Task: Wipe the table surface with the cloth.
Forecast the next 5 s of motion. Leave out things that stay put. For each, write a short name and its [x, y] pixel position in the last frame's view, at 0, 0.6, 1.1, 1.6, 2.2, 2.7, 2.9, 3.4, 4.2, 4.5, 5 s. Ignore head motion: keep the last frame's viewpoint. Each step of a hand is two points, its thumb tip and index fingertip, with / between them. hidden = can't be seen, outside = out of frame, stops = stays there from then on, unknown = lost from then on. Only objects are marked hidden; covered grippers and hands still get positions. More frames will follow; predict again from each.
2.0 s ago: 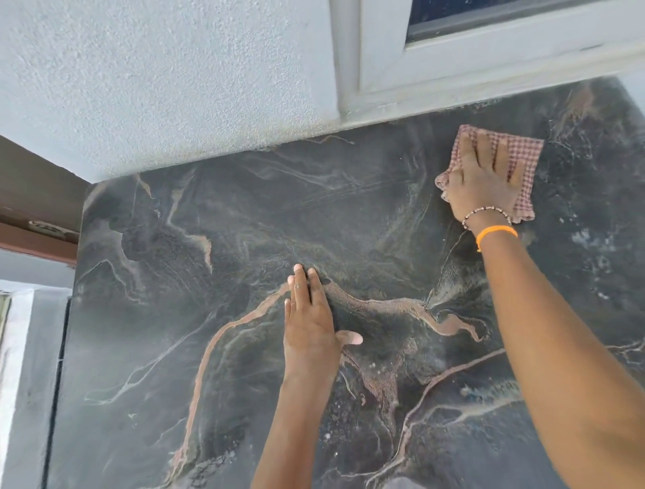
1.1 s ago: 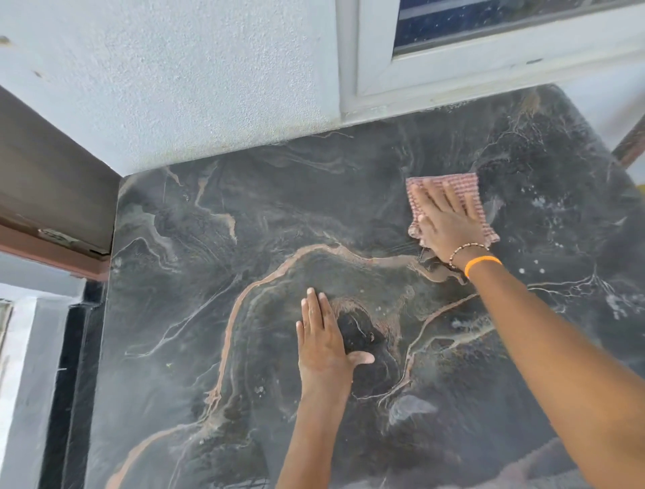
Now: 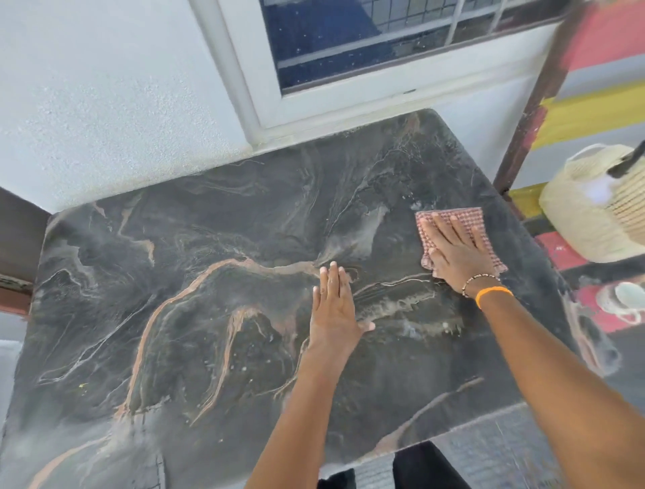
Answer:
red checkered cloth: [457, 240] [387, 241] [490, 196] [382, 211] [471, 176] [339, 152] [389, 131] [455, 156] [378, 248] [500, 225] [371, 294]
left hand: [372, 314]/[336, 262] [400, 319]/[351, 263] [374, 267]/[381, 264] [359, 257]/[330, 235] [400, 239]/[358, 212] [398, 239]/[357, 212] [400, 238]/[359, 210] [396, 240]/[357, 211] [372, 347]/[336, 313] [404, 357]/[347, 314] [399, 371]/[338, 327]
right hand: [436, 251]/[427, 220] [365, 266]/[353, 234] [465, 204]/[463, 176] [364, 234]/[348, 206] [445, 181]/[447, 155] [324, 168]/[310, 151] [371, 140]/[362, 121] [432, 159]/[433, 137] [362, 275]/[345, 245] [476, 231]/[473, 201] [349, 324]/[333, 290]

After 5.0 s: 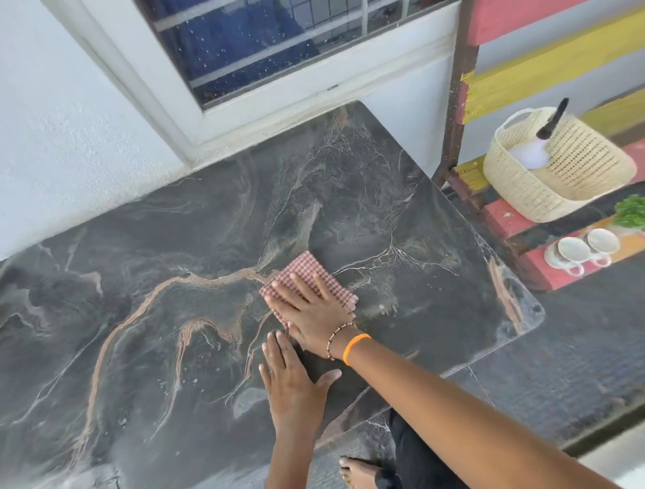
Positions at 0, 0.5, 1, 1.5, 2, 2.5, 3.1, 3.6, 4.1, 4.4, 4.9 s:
red checkered cloth: [307, 290] [464, 252] [492, 318] [324, 385] [249, 435] [253, 342] [205, 355] [105, 417] [132, 337] [32, 355] [87, 384]
left hand: [336, 361]/[275, 328] [395, 405]/[333, 339] [388, 403]/[332, 339] [301, 454]/[227, 418] outside outside outside outside outside outside outside
right hand: [289, 322]/[270, 292] [440, 267]/[432, 234] [469, 335]/[460, 295] [299, 425]/[288, 377] [255, 475]/[210, 468] [237, 364]/[215, 335] [214, 381]/[173, 366] [101, 459]/[65, 442] [132, 363]/[105, 342] [11, 386]/outside [85, 410]/[60, 383]

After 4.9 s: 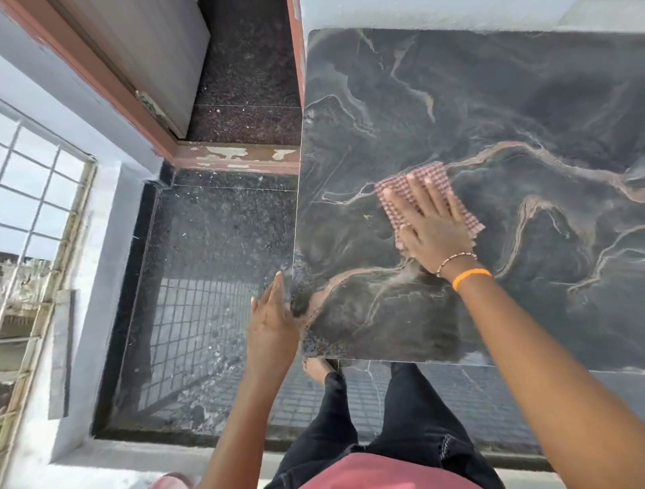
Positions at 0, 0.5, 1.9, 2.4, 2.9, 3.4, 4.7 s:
red checkered cloth: [426, 206] [367, 218] [323, 252] [375, 334] [572, 350] outside outside
left hand: [292, 311]/[279, 271] [271, 313]/[289, 285] [281, 342]/[293, 327] [313, 387]/[324, 377] [491, 427]/[517, 439] [642, 401]/outside outside
right hand: [405, 228]/[392, 191] [334, 226]/[339, 188] [292, 276]/[288, 237] [363, 376]/[343, 332] [540, 380]/[542, 336] outside outside

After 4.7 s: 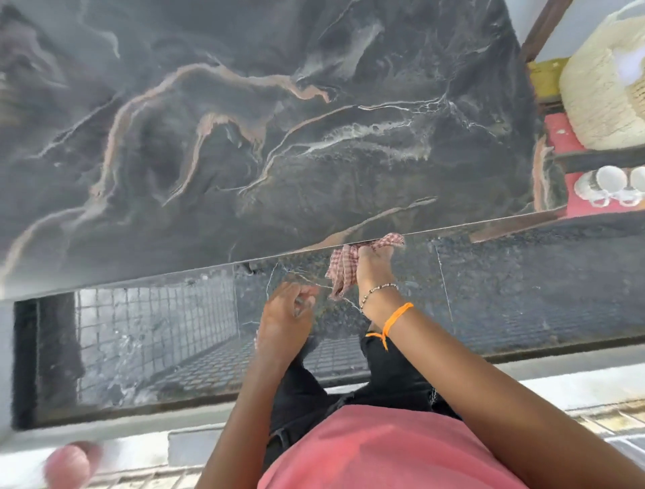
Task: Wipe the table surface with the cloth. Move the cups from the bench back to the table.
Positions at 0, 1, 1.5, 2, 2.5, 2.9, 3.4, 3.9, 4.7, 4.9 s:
red checkered cloth: [353, 262] [17, 330] [83, 306] [353, 256] [542, 235] [636, 167] outside [637, 110] [620, 117] [620, 117]
left hand: [307, 300]/[316, 294] [27, 416]/[28, 405] [28, 338]/[47, 326] [320, 246]/[332, 254] [545, 211]/[550, 196] outside/[630, 149] outside outside [611, 157]/[600, 155] [613, 193]/[600, 201]
right hand: [363, 253]/[365, 243] outside/[4, 315] [58, 302]/[30, 305] [370, 269]/[363, 253] [603, 225]/[589, 215] outside outside outside outside outside

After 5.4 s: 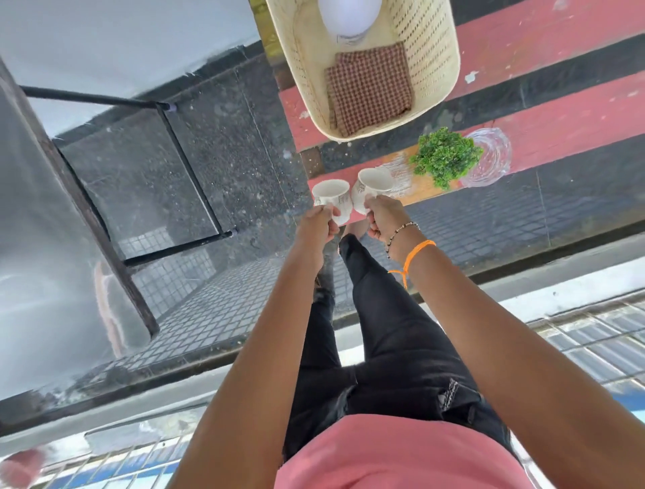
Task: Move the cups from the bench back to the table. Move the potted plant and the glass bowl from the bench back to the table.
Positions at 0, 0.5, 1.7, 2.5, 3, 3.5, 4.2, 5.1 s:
white ceramic cup: [332, 199] [143, 279] outside outside outside outside stops
white ceramic cup: [373, 189] [199, 237] outside outside outside outside stops
left hand: [327, 210]/[339, 216] [149, 312]/[162, 337] outside outside outside outside outside [212, 344]/[213, 366]
right hand: [365, 201]/[366, 208] [193, 273]/[192, 311] outside outside outside outside outside [270, 372]/[242, 389]

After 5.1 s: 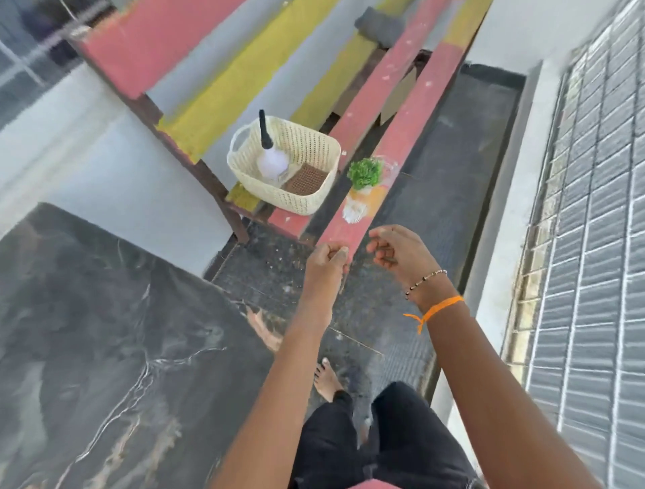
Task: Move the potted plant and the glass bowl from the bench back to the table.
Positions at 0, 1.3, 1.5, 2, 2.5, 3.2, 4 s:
small green potted plant: [365, 174] [365, 178] [365, 180] [343, 201] [248, 301] [38, 364] outside
clear glass bowl: [385, 169] [385, 160] [386, 157] [369, 182] [287, 260] [104, 307] [17, 224]
left hand: [343, 251]/[352, 252] [373, 189]/[356, 187] [377, 191]/[349, 199] [364, 211]/[353, 228] [283, 305]/[271, 319] [92, 364]/[59, 376] outside
right hand: [378, 233]/[372, 236] [394, 172]/[393, 169] [393, 174]/[396, 169] [377, 199]/[386, 189] [302, 257]/[312, 248] [148, 294]/[150, 284] [60, 218]/[60, 213]

